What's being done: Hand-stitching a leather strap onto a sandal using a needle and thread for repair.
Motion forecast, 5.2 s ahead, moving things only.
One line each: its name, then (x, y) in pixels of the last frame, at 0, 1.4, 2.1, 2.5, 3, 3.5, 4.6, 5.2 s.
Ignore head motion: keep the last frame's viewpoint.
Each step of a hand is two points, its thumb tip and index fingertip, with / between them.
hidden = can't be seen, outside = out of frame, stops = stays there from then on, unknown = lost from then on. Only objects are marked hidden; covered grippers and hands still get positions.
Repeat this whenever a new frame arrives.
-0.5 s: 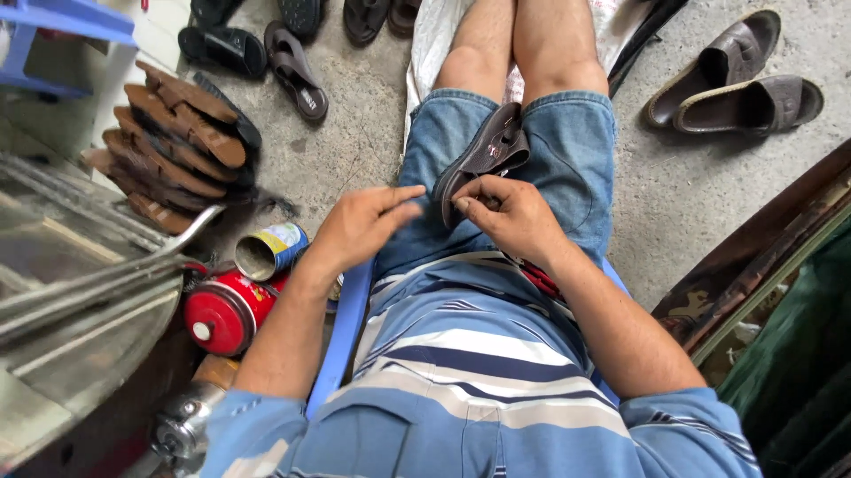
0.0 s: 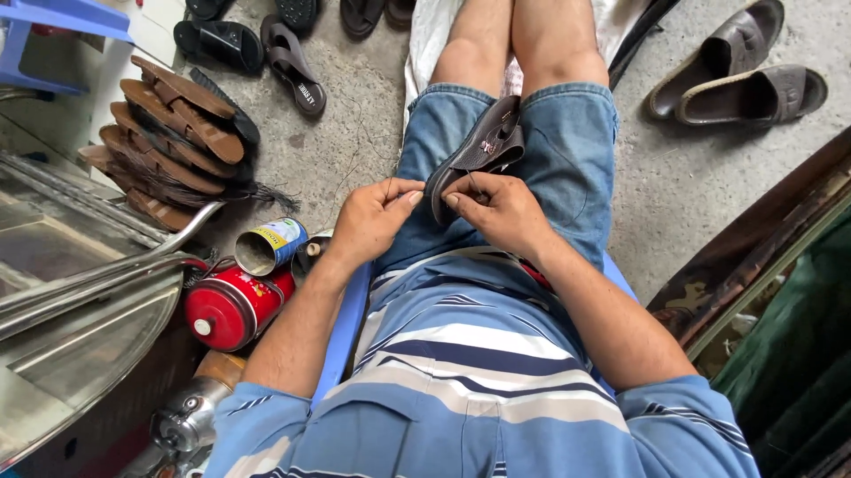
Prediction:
dark brown leather sandal: (479, 154) (492, 168) (498, 163) stops
sewing needle with thread: (460, 194) (693, 225) hidden hidden hidden hidden hidden hidden
left hand: (413, 197)/(424, 185) (216, 158)/(270, 168) (453, 229)/(476, 187) (463, 229)/(476, 186) (466, 233)/(477, 195) (463, 230)/(472, 190) (436, 230)/(475, 204) (466, 219)/(488, 194)
right hand: (452, 198)/(447, 196) (655, 249)/(654, 248) (509, 231)/(487, 214) (508, 225)/(478, 211) (500, 235)/(478, 225) (485, 225)/(471, 220) (489, 234)/(467, 218) (550, 223)/(510, 195)

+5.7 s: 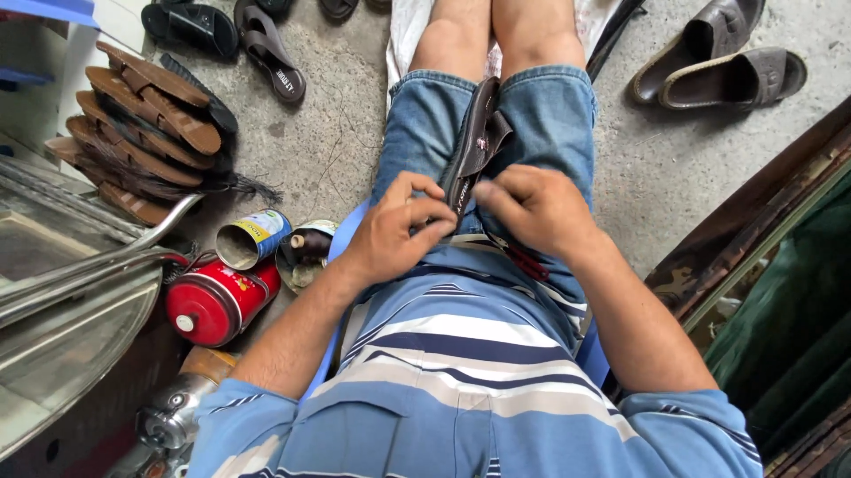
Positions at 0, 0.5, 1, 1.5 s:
left hand: (449, 224)/(455, 216) (429, 240)/(444, 236) (408, 224)/(419, 223) (432, 233)/(429, 183)

